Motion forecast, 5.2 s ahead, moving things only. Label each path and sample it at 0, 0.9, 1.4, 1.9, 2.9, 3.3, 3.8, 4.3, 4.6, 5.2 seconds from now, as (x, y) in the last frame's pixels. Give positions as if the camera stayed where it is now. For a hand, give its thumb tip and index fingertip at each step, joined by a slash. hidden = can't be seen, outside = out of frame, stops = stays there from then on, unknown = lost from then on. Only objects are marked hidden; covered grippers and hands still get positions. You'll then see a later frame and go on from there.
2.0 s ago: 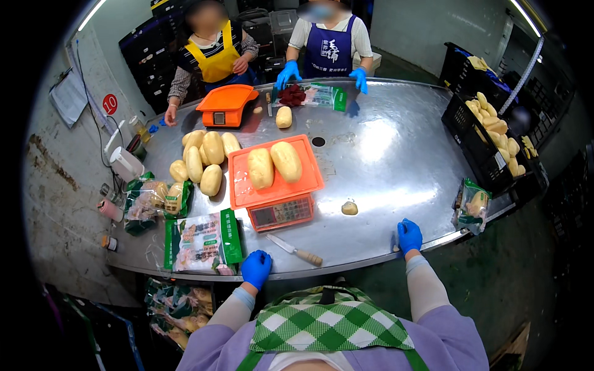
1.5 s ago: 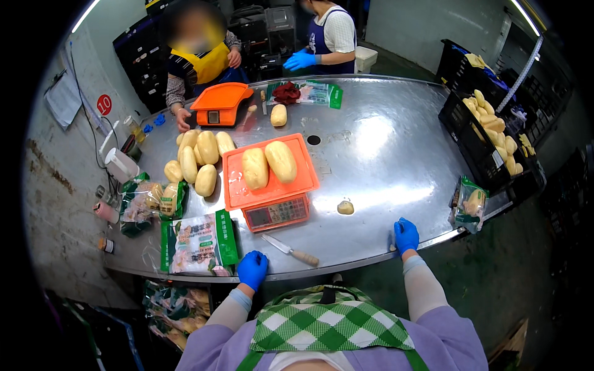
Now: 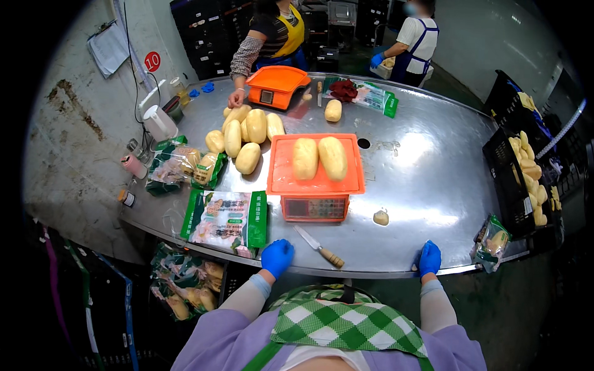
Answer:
left hand: (293, 247)/(288, 248) (277, 242)/(274, 243) stops
right hand: (427, 246)/(428, 243) (416, 253)/(419, 247) stops

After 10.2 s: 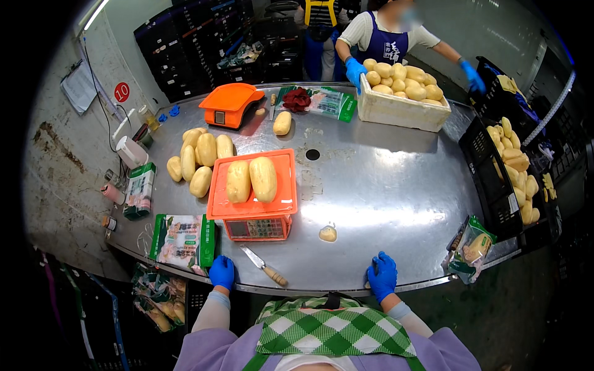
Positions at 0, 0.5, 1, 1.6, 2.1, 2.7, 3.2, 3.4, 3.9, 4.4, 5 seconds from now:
white foam box: (404, 100) (404, 100) (404, 100) (404, 100) (404, 100) (404, 100) (404, 100) (404, 100) (465, 134) (439, 151) (446, 153)
left hand: (229, 260)/(226, 261) (229, 259)/(227, 261) (229, 259)/(226, 261) (230, 261)/(227, 262) (229, 262)/(227, 263) (229, 259)/(227, 260) (222, 258)/(222, 256) (231, 259)/(230, 255) (276, 279)/(274, 276) (348, 225)/(346, 215) (401, 188)/(377, 164)
right hand: (370, 270)/(375, 261) (370, 270)/(376, 261) (400, 216)/(408, 209) (409, 183)/(414, 182) (419, 168)/(437, 158) (374, 240)/(379, 232) (414, 218)/(422, 206) (440, 185)/(450, 170) (443, 165)/(448, 159) (404, 211)/(415, 207) (470, 199)/(469, 194)

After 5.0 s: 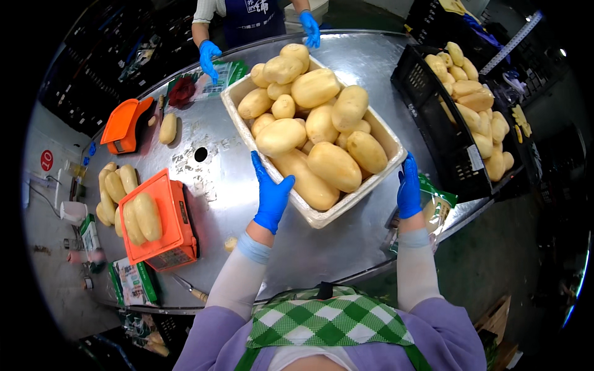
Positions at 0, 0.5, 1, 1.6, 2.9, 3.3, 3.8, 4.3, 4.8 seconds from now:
white foam box: (314, 137) (314, 141) (295, 147) (272, 130) (264, 120) (267, 119) (264, 114) (282, 93) (276, 102)
left hand: (293, 177)/(256, 152) (264, 182)/(242, 153) (242, 187)/(233, 162) (223, 102)/(215, 87) (198, 132)/(207, 120) (196, 128)/(201, 114) (199, 147)/(204, 132) (238, 168)/(233, 159) (237, 207)/(217, 188)
right hand: (406, 162)/(406, 153) (376, 172)/(386, 163) (347, 198)/(375, 175) (314, 206)/(348, 167) (335, 148)/(339, 131) (339, 146)/(340, 133) (334, 117)/(331, 107) (350, 87)/(347, 76) (373, 237)/(384, 221)

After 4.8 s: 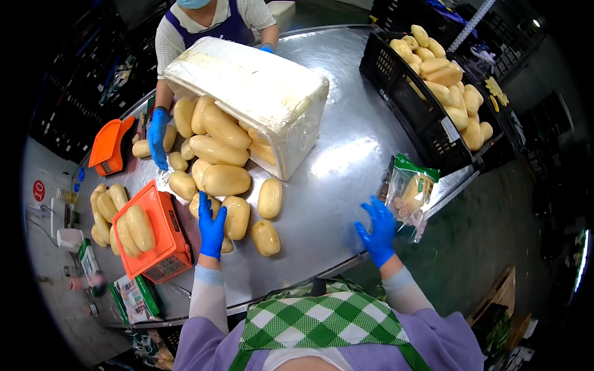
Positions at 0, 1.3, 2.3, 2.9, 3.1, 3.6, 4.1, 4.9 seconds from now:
green and clear bag of lotus root: (411, 197) (378, 198) (154, 300) (165, 304) (194, 292) (206, 285) stops
pale lotus root segment: (265, 237) (265, 237) (265, 237) (265, 237) (265, 237) (265, 237) (282, 221) (237, 238)
left hand: (223, 209)/(203, 192) (281, 236)/(268, 211) (141, 302)/(147, 285) (169, 302)/(179, 289) (200, 294)/(208, 283) (203, 295)/(216, 292) (186, 292)/(192, 286) (181, 288)/(187, 281)
right hand: (359, 220)/(367, 202) (411, 201)/(392, 178) (296, 172)/(283, 165) (196, 299)/(191, 278) (230, 281)/(226, 272) (267, 246)/(267, 231) (283, 229)/(286, 207) (249, 233)/(242, 225)

